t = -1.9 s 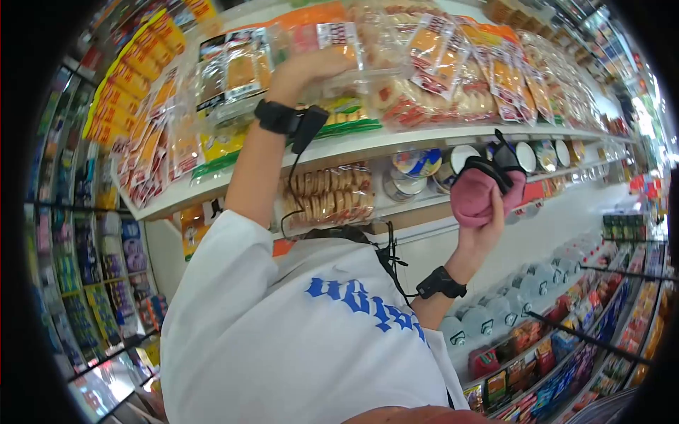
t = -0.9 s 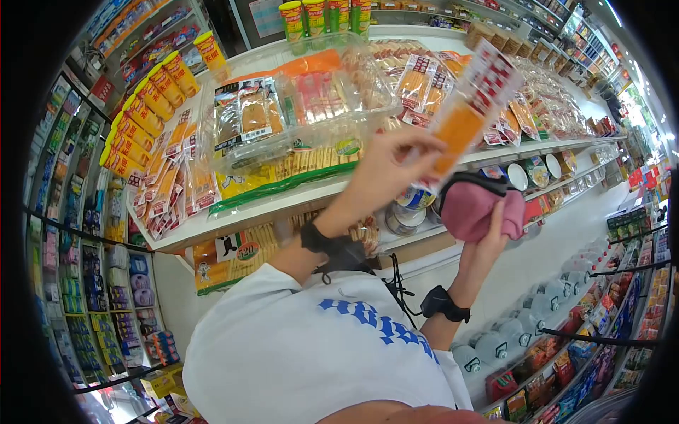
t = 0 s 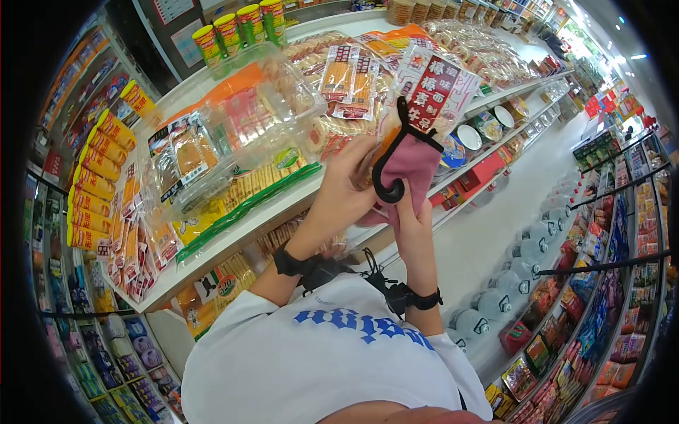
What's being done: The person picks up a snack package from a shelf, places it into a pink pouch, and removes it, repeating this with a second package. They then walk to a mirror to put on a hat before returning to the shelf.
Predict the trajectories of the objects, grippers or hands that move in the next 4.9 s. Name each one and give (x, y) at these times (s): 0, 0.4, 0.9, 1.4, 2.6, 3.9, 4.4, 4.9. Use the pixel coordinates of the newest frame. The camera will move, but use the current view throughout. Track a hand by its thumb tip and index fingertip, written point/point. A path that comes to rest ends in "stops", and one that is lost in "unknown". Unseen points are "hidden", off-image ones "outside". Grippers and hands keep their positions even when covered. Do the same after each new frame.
pink cloth with black trim: (408, 166) (424, 172) (486, 157) (448, 167) (398, 176) (450, 174) (476, 181) (458, 183)
orange snack stick packet with red label: (416, 111) (424, 129) (422, 189) (419, 138) (350, 116) (423, 143) (425, 161) (419, 154)
left hand: (393, 183)/(387, 139) (394, 186)/(391, 159) (403, 212)/(401, 188) (400, 169)/(391, 139) (333, 111)/(369, 107) (394, 178)/(391, 164) (395, 187)/(393, 165) (399, 172)/(408, 129)
right hand: (398, 188)/(391, 178) (419, 181)/(416, 179) (482, 165)/(480, 154) (422, 173)/(423, 162) (375, 199)/(382, 168) (422, 174)/(436, 155) (475, 174)/(478, 153) (425, 177)/(439, 157)

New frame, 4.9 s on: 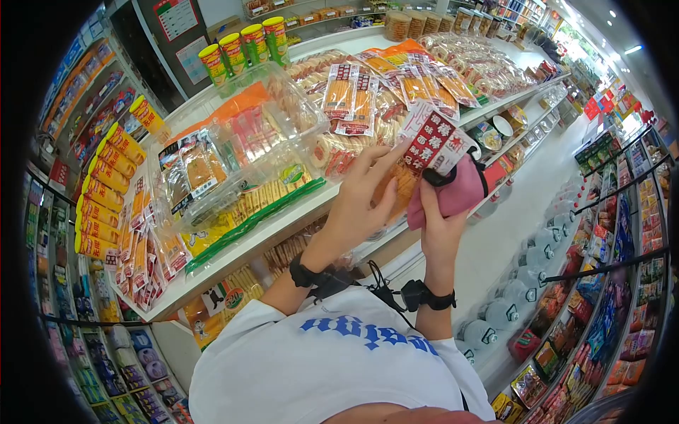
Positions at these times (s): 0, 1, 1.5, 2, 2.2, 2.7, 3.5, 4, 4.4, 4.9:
pink cloth with black trim: (454, 191) (438, 181) (445, 188) (434, 192) (460, 189) (486, 196) (442, 124) (434, 191) (409, 190) (443, 203)
orange snack stick packet with red label: (414, 164) (409, 173) (400, 155) (383, 125) (423, 161) (428, 166) (436, 76) (417, 92) stops
black-topped tofu snack packet: (194, 167) (194, 167) (194, 167) (194, 167) (194, 167) (194, 167) (194, 167) (194, 162) (167, 146) (415, 182)
left hand: (398, 183)/(404, 142) (411, 186)/(421, 157) (393, 164)/(398, 154) (375, 154)/(383, 152) (405, 193)/(403, 180) (399, 198)/(398, 183) (284, 163)/(294, 160) (211, 168)/(186, 171) (198, 145)/(157, 135) (381, 204)/(359, 141)
right hand: (422, 187)/(435, 167) (419, 194)/(403, 184) (402, 195)/(411, 182) (399, 197)/(407, 185) (426, 191)/(435, 179) (493, 186)/(494, 177) (451, 104)/(442, 109) (438, 181)/(440, 172) (432, 181)/(423, 170) (412, 191)/(419, 175)

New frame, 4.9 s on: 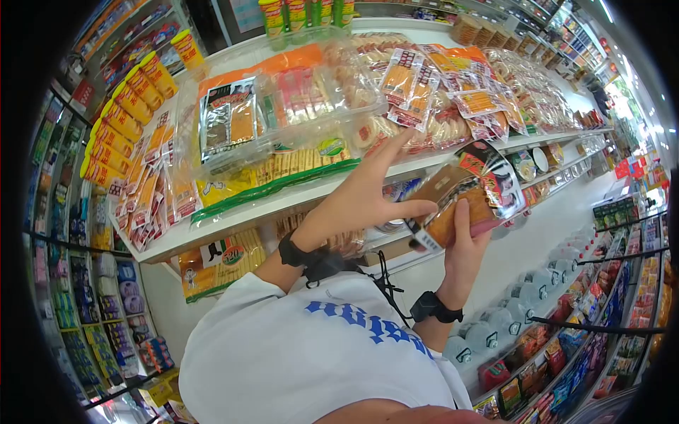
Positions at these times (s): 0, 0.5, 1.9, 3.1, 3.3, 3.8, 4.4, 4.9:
pink cloth with black trim: (483, 225) (488, 214) (401, 184) (447, 189) (439, 201) (463, 183) (424, 189) (425, 213)
black-topped tofu snack packet: (467, 197) (428, 186) (408, 122) (460, 158) (471, 165) (433, 194) (421, 129) (424, 145)
left hand: (431, 210)/(423, 137) (423, 191)/(419, 147) (373, 104)/(416, 107) (412, 152)/(450, 157) (430, 187)/(443, 179) (430, 167)/(446, 177) (382, 106)/(418, 108) (383, 113)/(417, 114)
right hand: (458, 203)/(466, 189) (457, 203)/(472, 184) (392, 222)/(393, 175) (439, 196)/(488, 155) (428, 207)/(445, 158) (461, 192)/(474, 166) (412, 212)/(427, 163) (428, 213)/(460, 180)

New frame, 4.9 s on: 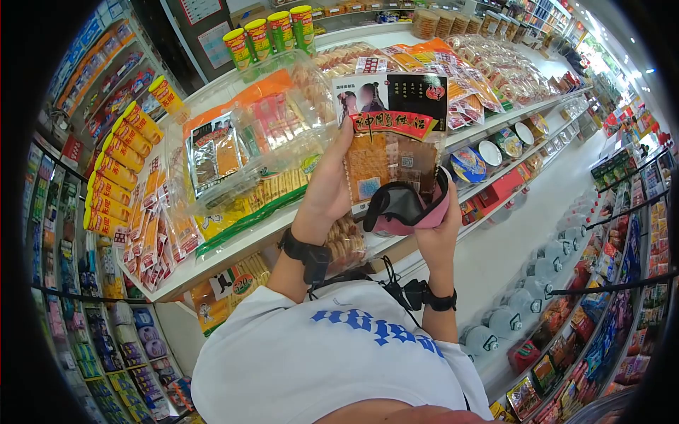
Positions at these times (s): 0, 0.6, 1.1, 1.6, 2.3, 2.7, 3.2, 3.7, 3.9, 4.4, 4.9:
pink cloth with black trim: (407, 207) (382, 215) (418, 208) (456, 218) (404, 238) (390, 238) (414, 232) (432, 198) (450, 199) (489, 208) (463, 187)
black-topped tofu snack packet: (390, 143) (388, 137) (401, 160) (425, 160) (368, 233) (344, 227) (344, 227) hidden hidden hidden hidden
black-topped tofu snack packet: (216, 152) (216, 152) (216, 152) (216, 152) (216, 152) (217, 152) (171, 116) (421, 179) (410, 187) (408, 208) (430, 196)
left hand: (344, 122)/(378, 115) (365, 132)/(393, 129) (386, 146)/(410, 141) (415, 183)/(410, 163) (221, 138)/(209, 133) (238, 157)/(215, 139) (188, 127)/(163, 118) (403, 220)/(411, 181) (400, 210)/(404, 181) (391, 215)/(394, 205) (406, 235)/(433, 183)
right hand: (410, 207)/(434, 168) (382, 238)/(370, 187) (415, 214)/(425, 174) (448, 213)/(469, 195) (399, 238)/(398, 227) (384, 237)/(385, 228) (423, 221)/(420, 209) (417, 194)/(425, 176) (430, 194)/(446, 178) (495, 194)/(500, 178) (439, 183)/(458, 147)

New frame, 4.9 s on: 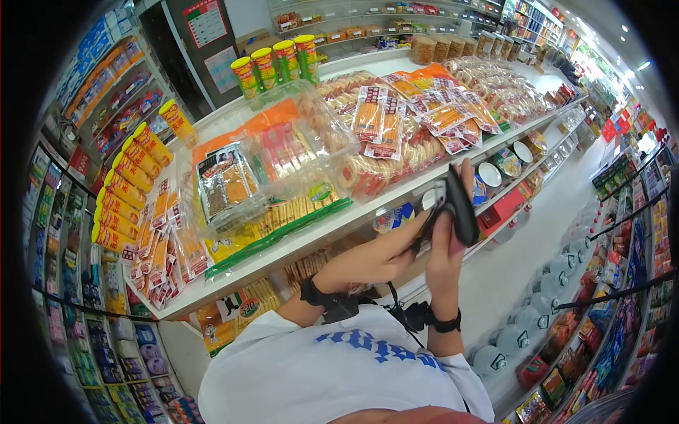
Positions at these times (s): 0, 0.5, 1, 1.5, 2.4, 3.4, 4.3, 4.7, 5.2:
pink cloth with black trim: (459, 210) (456, 211) (406, 221) (438, 206) (452, 208) (457, 225) (443, 227) (459, 231) (476, 239)
black-topped tofu snack packet: (430, 220) (432, 218) (408, 174) (410, 177) (433, 210) (444, 171) (406, 179) (399, 177) (351, 240)
left hand: (409, 258)/(432, 208) (428, 248)/(437, 224) (382, 167)/(414, 163) (376, 168)/(407, 155) (422, 196)/(444, 188) (440, 216)/(429, 177) (412, 187)/(418, 180) (403, 205)/(406, 198) (348, 257)/(364, 231)
right hand: (437, 208)/(454, 173) (443, 204)/(446, 185) (388, 229)/(404, 178) (403, 222)/(423, 195) (430, 211)/(456, 176) (440, 221)/(457, 197) (421, 228)/(429, 217) (445, 224)/(449, 216) (472, 225)/(470, 220)

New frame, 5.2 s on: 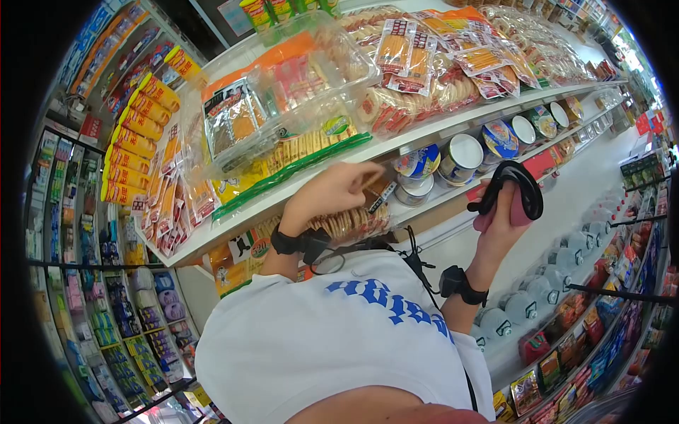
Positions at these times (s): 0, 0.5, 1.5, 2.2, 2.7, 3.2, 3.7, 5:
pink cloth with black trim: (509, 197) (506, 199) (504, 196) (504, 203) (497, 191) (478, 183) (506, 190) (488, 171)
black-topped tofu snack packet: (368, 180) (365, 194) (361, 194) (350, 202) (350, 202) hidden hidden hidden
black-topped tofu snack packet: (234, 117) (234, 117) (234, 117) (231, 114) (181, 86) (463, 155) (443, 167) (448, 106)
left hand: (362, 199)/(383, 171) (351, 212)/(357, 199) (369, 221)/(356, 204) (251, 117)/(226, 109) (204, 107)/(168, 97) (426, 212)/(443, 141) (430, 188)/(438, 168) (430, 120)/(391, 62)
right hand: (507, 181)/(505, 173) (505, 183)/(502, 175) (501, 179)/(499, 171) (504, 185)/(501, 175) (513, 179)/(502, 162) (461, 164)/(464, 147) (509, 167)/(510, 157) (463, 170)/(483, 148)

